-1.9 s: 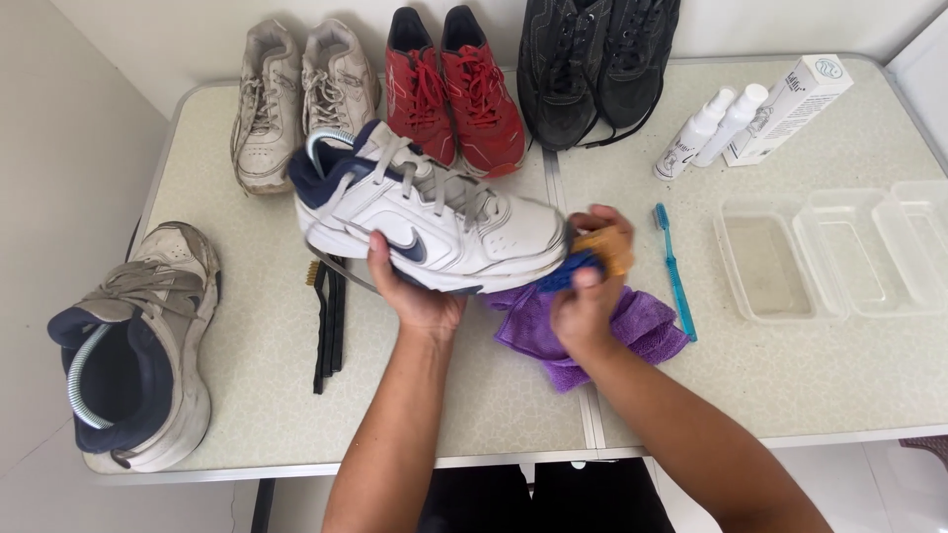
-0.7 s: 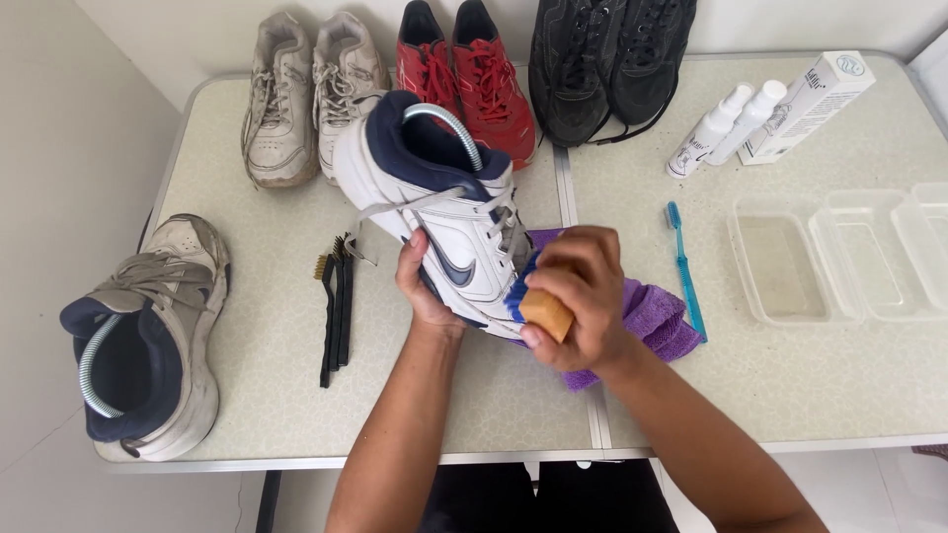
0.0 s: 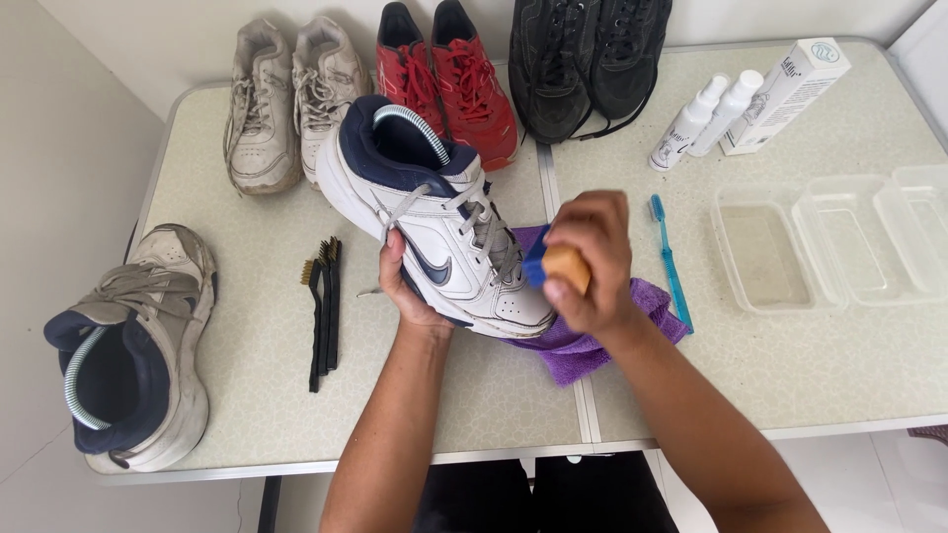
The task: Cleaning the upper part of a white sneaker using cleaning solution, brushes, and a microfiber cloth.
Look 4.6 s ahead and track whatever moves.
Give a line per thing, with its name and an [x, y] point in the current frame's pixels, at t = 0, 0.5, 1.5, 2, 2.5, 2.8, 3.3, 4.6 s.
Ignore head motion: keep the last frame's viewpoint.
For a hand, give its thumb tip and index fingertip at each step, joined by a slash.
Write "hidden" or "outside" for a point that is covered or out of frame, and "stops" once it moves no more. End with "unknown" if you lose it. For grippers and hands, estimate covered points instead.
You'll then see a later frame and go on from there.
white and navy sneaker with shoe tree: [430, 219] [404, 218] [407, 211] [423, 209] [438, 186] [449, 189] [451, 193] [472, 212]
wooden brush with blue bristles: [557, 265] [555, 277] [548, 261] [528, 268] [543, 254] [542, 254] [543, 251] [553, 246]
left hand: [386, 226]/[422, 190] [350, 227]/[390, 183] [360, 213]/[394, 182] [392, 207]/[428, 195] [475, 261]/[470, 208] [487, 260]/[466, 198] [459, 245]/[450, 206] [459, 253]/[474, 228]
right hand: [548, 282]/[546, 242] [545, 304]/[540, 257] [526, 270]/[538, 241] [483, 321]/[502, 231] [487, 304]/[509, 225] [490, 289]/[513, 235] [488, 290]/[508, 238] [508, 274]/[507, 185]

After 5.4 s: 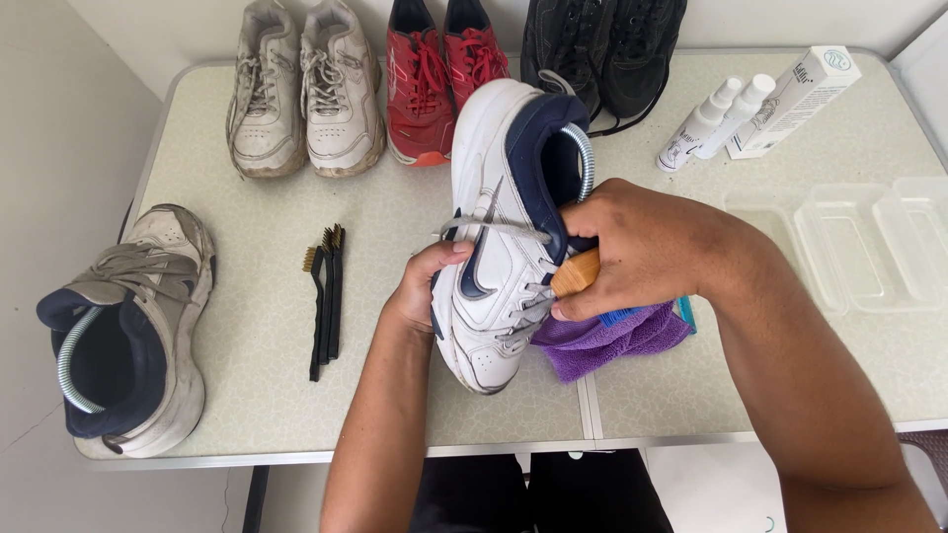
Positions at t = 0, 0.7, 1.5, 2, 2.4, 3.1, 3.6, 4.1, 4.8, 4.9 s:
white and navy sneaker with shoe tree: [507, 231] [491, 224] [493, 227] [521, 196] [528, 203] [512, 195] [497, 190] [479, 190] [515, 201] [518, 202]
wooden brush with blue bristles: [578, 275] [563, 258] [567, 258] [591, 217] [590, 223] [612, 218] [572, 289] [590, 267] [610, 250] [607, 245]
left hand: [459, 251]/[488, 254] [458, 202]/[491, 212] [457, 193]/[509, 206] [462, 214]/[497, 217] [476, 233]/[501, 236] [467, 208]/[508, 205] [445, 212]/[497, 192] [424, 213]/[498, 184] [449, 214]/[495, 202] [452, 217]/[500, 206]
right hand: [566, 309]/[560, 273] [536, 286]/[522, 229] [531, 286]/[532, 241] [550, 228]/[574, 203] [554, 244]/[568, 218] [594, 204]/[593, 183] [563, 298]/[567, 265] [596, 278]/[582, 243] [611, 261]/[607, 221] [603, 249]/[605, 203]

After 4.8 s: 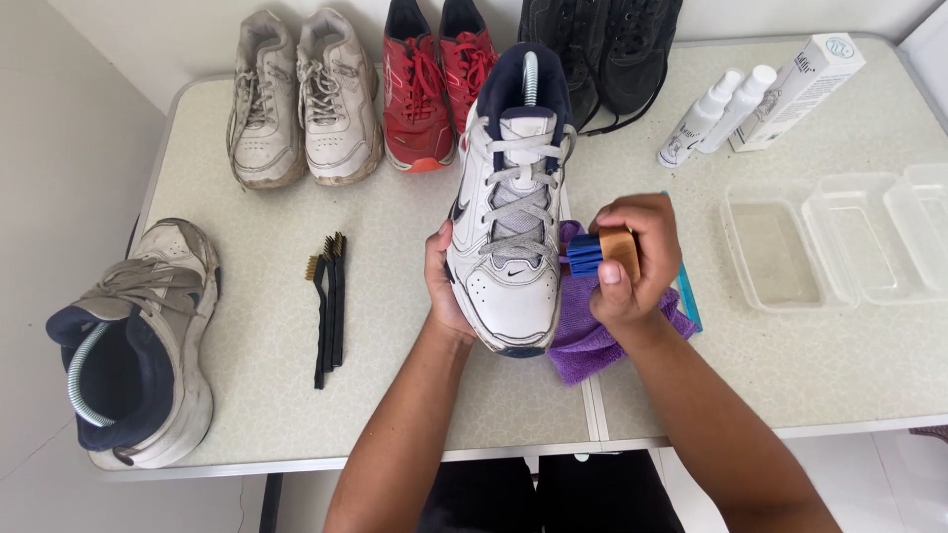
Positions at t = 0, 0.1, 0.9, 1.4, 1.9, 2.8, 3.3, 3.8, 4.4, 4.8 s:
white and navy sneaker with shoe tree: [512, 204] [516, 205] [525, 214] [506, 204] [485, 197] [540, 235] [544, 260] [546, 270] stops
wooden brush with blue bristles: [604, 253] [602, 248] [636, 214] [576, 273] [558, 271] hidden hidden hidden hidden hidden
left hand: [446, 220]/[492, 205] [449, 223]/[498, 210] [447, 241]/[498, 220] [413, 273]/[458, 254] [399, 277]/[447, 256] [403, 265]/[451, 243] [397, 271]/[447, 247] [392, 270]/[444, 243] stops
right hand: [606, 264]/[601, 223] [596, 253]/[599, 205] [627, 205]/[646, 173] [555, 238]/[544, 215] [545, 225]/[544, 214] [577, 326]/[553, 280] [576, 336]/[528, 284] [558, 348]/[554, 329] [566, 314]/[550, 275] [583, 321]/[548, 278]

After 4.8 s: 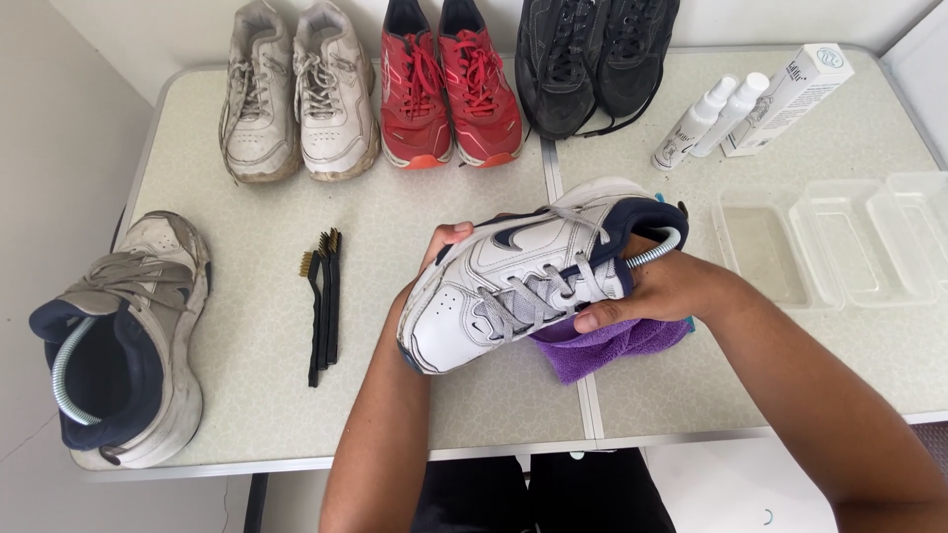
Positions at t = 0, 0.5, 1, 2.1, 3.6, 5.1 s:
white and navy sneaker with shoe tree: [536, 275] [539, 285] [555, 231] [517, 248] [517, 249] [487, 178]
left hand: [383, 269]/[437, 242] [398, 215]/[473, 181] [388, 209]/[473, 170] [397, 269]/[426, 201] [393, 275]/[424, 206] [386, 237]/[366, 173]
right hand: [581, 325]/[546, 281] [564, 333]/[553, 316] [592, 274]/[574, 247] [564, 298]/[538, 279] [555, 321]/[534, 289] [598, 198]/[632, 137]

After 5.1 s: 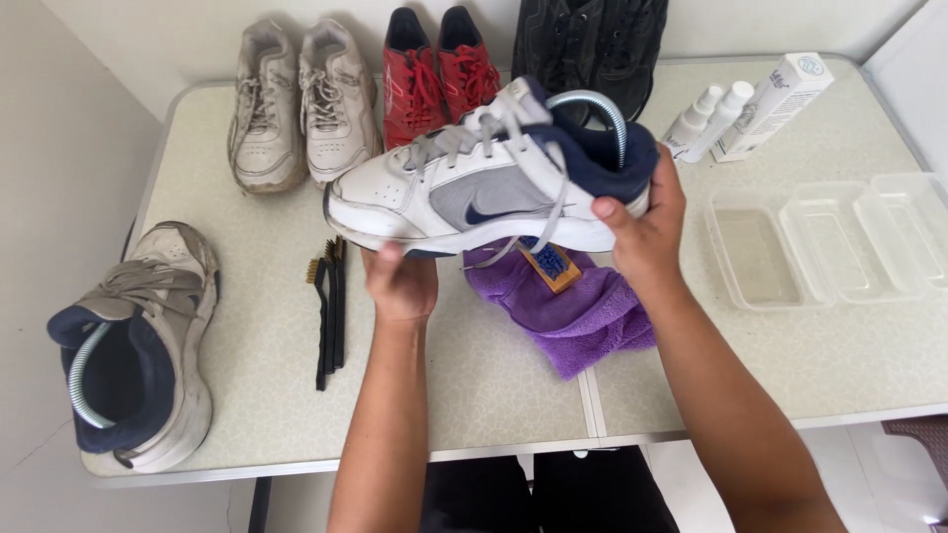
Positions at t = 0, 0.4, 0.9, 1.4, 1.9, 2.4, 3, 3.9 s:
white and navy sneaker with shoe tree: [489, 178] [505, 187] [497, 182] [429, 166] [433, 186] [489, 202] [491, 202] [454, 195]
wooden brush with blue bristles: [550, 264] [550, 264] [550, 264] [535, 258] [548, 252] [575, 261] [563, 316] [586, 212]
left hand: [393, 236]/[373, 177] [426, 254]/[388, 183] [418, 245]/[383, 186] [368, 235]/[311, 202] [464, 254]/[342, 221] [489, 269]/[444, 245] [520, 307]/[479, 253] [471, 278]/[392, 245]
right hand: [593, 194]/[624, 137] [612, 194]/[636, 140] [604, 188]/[631, 129] [525, 269]/[538, 236] [520, 273]/[536, 234] [593, 297]/[610, 214] [586, 349]/[579, 273] [616, 202]/[581, 182]

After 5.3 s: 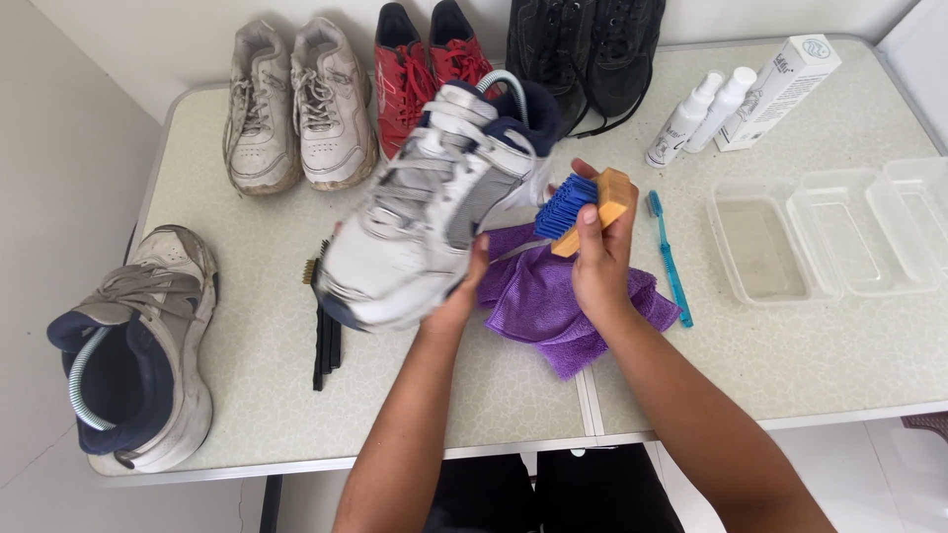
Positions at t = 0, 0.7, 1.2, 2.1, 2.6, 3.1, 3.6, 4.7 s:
white and navy sneaker with shoe tree: [436, 204] [509, 229] [509, 237] [420, 225] [472, 214] [465, 214] [448, 203] [449, 197]
wooden brush with blue bristles: [584, 210] [611, 209] [611, 225] [611, 179] [536, 275] [594, 212] [571, 220] [552, 221]
left hand: [504, 218]/[443, 175] [463, 291]/[453, 218] [471, 283]/[457, 220] [465, 253]/[445, 243] [471, 236]/[446, 212] [522, 265]/[480, 220] [490, 281]/[425, 229] [498, 227]/[479, 216]
right hand: [585, 210]/[595, 180] [585, 228]/[625, 163] [577, 246]/[626, 191] [596, 189]/[623, 163] [537, 316]/[554, 260] [586, 240]/[620, 179] [557, 249]/[589, 188] [531, 247]/[558, 193]

